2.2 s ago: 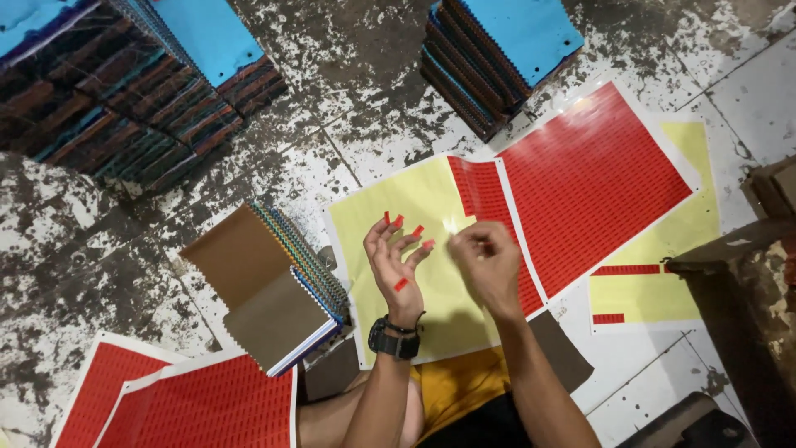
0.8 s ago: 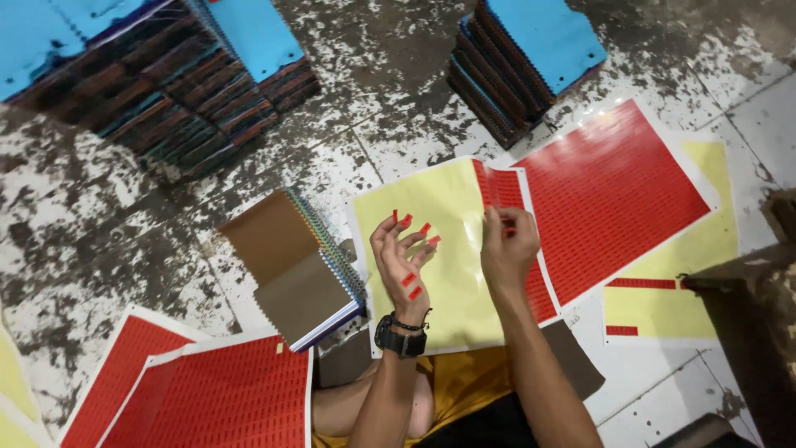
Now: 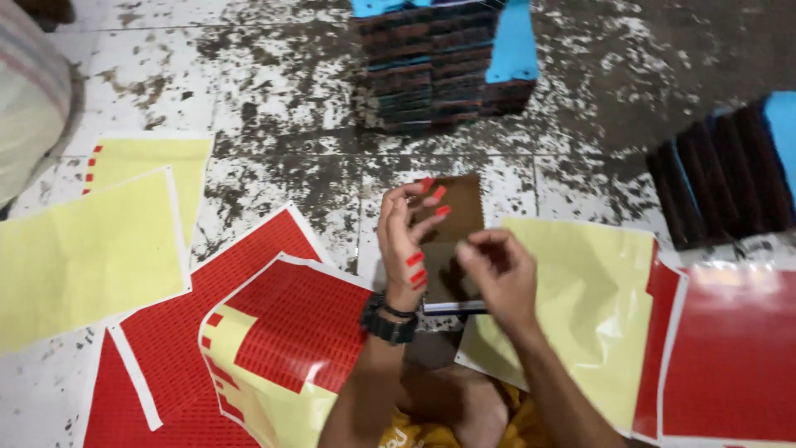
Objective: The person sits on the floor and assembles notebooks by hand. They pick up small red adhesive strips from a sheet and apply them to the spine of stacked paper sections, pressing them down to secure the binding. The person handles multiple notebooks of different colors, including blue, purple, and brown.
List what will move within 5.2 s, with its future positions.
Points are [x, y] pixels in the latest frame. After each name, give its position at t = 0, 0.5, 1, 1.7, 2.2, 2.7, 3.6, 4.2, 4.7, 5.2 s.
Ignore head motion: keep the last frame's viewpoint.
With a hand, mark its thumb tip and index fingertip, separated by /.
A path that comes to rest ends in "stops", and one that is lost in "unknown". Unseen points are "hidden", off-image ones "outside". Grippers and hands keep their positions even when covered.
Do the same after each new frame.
small red sticker: [444, 210] [422, 193] [421, 187] [425, 184] hidden hidden hidden hidden hidden hidden
small red sticker: [439, 193] [402, 172] hidden hidden [416, 194] [423, 191] [427, 189] hidden hidden hidden
small red sticker: [427, 183] hidden hidden hidden hidden hidden hidden [418, 199] [427, 190] [427, 188]
small red sticker: [414, 259] [397, 238] hidden hidden [400, 243] hidden hidden [394, 237] stops
small red sticker: [418, 275] [393, 251] hidden hidden [394, 252] hidden hidden [387, 248] stops
small red sticker: [418, 285] hidden hidden hidden hidden hidden hidden [382, 254] stops
left hand: [399, 198]/[420, 187] [389, 181]/[414, 193] [395, 207]/[407, 199] [400, 205]/[415, 189] [396, 208]/[402, 175] [389, 206]/[408, 191] [381, 210]/[393, 181] [399, 206]/[403, 170] [388, 206]/[411, 195] [400, 201]/[419, 194]
right hand: [460, 251]/[471, 239] [434, 200]/[430, 196] [433, 190]/[428, 187] [436, 186]/[441, 184] [425, 206]/[422, 194] [432, 195]/[430, 193] [447, 191]/[447, 188] [428, 201]/[424, 199] [433, 195]/[431, 193] [447, 195]/[444, 179]

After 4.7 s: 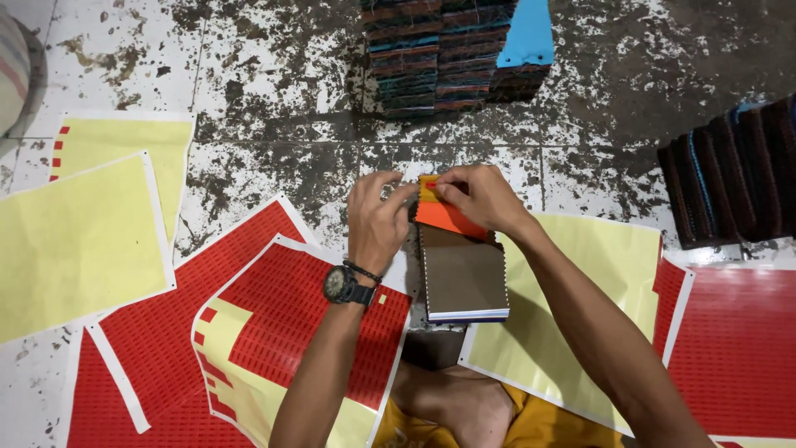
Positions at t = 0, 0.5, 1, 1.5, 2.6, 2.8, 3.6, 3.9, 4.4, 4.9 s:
small red sticker: [409, 185] [411, 190] [414, 194] [431, 188] hidden hidden hidden hidden hidden hidden
small red sticker: [395, 235] [392, 233] [390, 231] [405, 235] [393, 226] [397, 219] [431, 186] [431, 184] [430, 183] hidden
small red sticker: [388, 248] [387, 247] [385, 245] [398, 247] [388, 238] [392, 232] hidden hidden [344, 231] [414, 224]
small red sticker: [383, 255] [382, 255] [381, 254] hidden [383, 246] [389, 240] hidden hidden [348, 240] hidden
left hand: [389, 202]/[415, 190] [403, 197]/[423, 189] [394, 195]/[387, 151] [391, 195]/[406, 167] [385, 199]/[397, 175] [394, 182]/[400, 165] [406, 194]/[415, 186] [411, 198]/[424, 188] [357, 171]/[388, 162] [412, 154]/[432, 156]
right hand: [438, 191]/[435, 188] [452, 189]/[449, 171] [440, 216]/[439, 208] [442, 193]/[437, 191] [454, 177]/[462, 187] [445, 232]/[445, 222] [440, 192]/[438, 191] [437, 194]/[437, 194] [458, 194]/[463, 183] [437, 213]/[428, 207]

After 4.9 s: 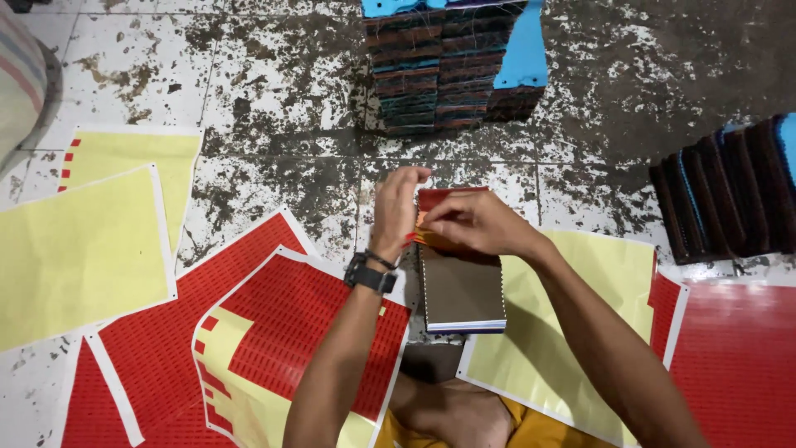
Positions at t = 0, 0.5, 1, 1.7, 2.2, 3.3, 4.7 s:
small red sticker: [412, 236] [425, 223] [432, 202] [433, 198] hidden hidden hidden
small red sticker: hidden hidden hidden hidden [380, 247] [431, 202] hidden
left hand: [411, 169]/[431, 171] [403, 164]/[412, 167] [392, 182]/[398, 175] [406, 208]/[425, 202] [385, 195]/[391, 173] [393, 184]/[397, 175] [417, 192]/[431, 203]
right hand: [434, 225]/[426, 219] [434, 230]/[429, 227] [442, 207]/[438, 204] [449, 207]/[449, 186] [451, 235]/[452, 230] [440, 206]/[438, 205] [458, 249]/[459, 229]

